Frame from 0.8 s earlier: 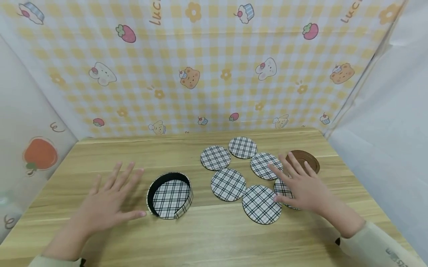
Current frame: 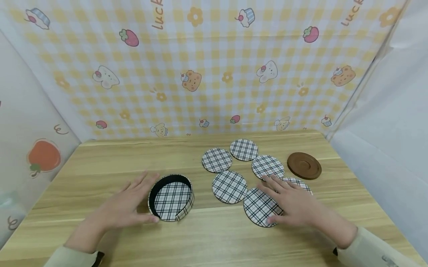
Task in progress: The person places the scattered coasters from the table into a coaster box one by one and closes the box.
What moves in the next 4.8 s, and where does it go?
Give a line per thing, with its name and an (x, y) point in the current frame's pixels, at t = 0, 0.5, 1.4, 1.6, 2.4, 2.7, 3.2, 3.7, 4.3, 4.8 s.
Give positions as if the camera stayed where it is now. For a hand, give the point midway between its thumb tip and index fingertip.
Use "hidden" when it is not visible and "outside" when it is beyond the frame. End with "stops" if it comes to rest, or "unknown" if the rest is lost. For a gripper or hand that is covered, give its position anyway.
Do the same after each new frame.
round black-and-white plaid coaster: (263, 207) (263, 207) (263, 207) (261, 205) (244, 198) (232, 195) (210, 190) (188, 191) (171, 194) (167, 196)
right hand: (259, 204) (258, 213) (259, 212) (257, 211) (240, 201) (229, 198) (206, 196) (184, 197) (167, 200) (163, 202)

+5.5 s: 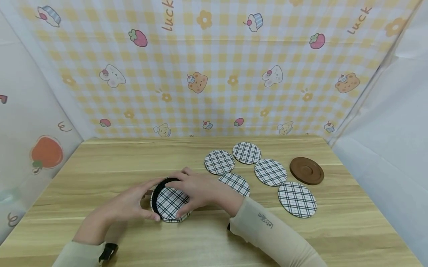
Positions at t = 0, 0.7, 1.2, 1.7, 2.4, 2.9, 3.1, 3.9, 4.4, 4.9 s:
round black-and-white plaid coaster: (234, 185) (234, 185) (234, 185) (234, 185) (231, 193) (233, 194) (233, 194) (232, 195) (227, 193) (219, 191)
right hand: (167, 201) (196, 192) (214, 191) (222, 192) (224, 197) (226, 198) (226, 198) (225, 200) (221, 197) (212, 195)

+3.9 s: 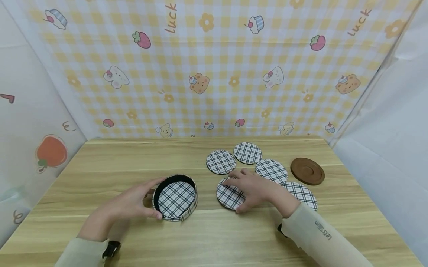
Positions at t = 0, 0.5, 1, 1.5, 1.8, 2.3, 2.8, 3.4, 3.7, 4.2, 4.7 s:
round black-and-white plaid coaster: (233, 193) (228, 191) (220, 189) (207, 187) (197, 190) (181, 192) (175, 194) (172, 196) (172, 196) (175, 199) (175, 199)
right hand: (227, 199) (222, 197) (214, 194) (199, 194) (190, 196) (175, 198) (168, 202) (164, 203) (164, 203) (168, 201) (183, 191)

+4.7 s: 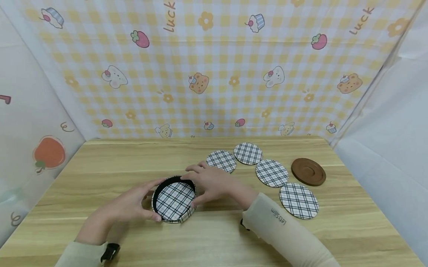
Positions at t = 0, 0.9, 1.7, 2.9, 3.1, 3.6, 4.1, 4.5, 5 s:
round black-and-white plaid coaster: (221, 162) (221, 162) (221, 162) (221, 166) (223, 167) (222, 168) (219, 170) (214, 172) (204, 175)
right hand: (182, 193) (209, 170) (213, 169) (215, 171) (216, 172) (216, 173) (213, 175) (208, 178) (198, 182)

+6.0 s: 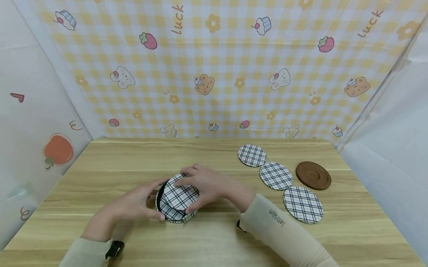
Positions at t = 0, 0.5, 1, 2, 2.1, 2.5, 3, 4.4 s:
round black-and-white plaid coaster: (182, 191) (174, 198) (174, 197) (179, 200) stops
right hand: (176, 200) (168, 206) (167, 205) (194, 188) (197, 186) (217, 175) (241, 163) (246, 157)

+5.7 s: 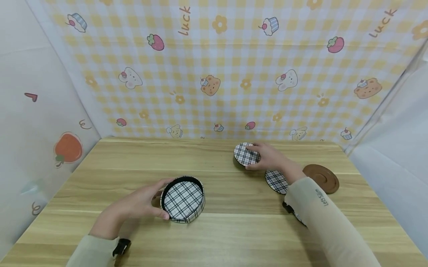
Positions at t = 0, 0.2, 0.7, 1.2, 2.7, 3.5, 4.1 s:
round black-and-white plaid coaster: (248, 154) (244, 154) (234, 160) (219, 169) (180, 194) (179, 197) (183, 199)
right hand: (244, 157) (241, 157) (230, 163) (215, 173) (177, 200) (176, 203) (190, 198)

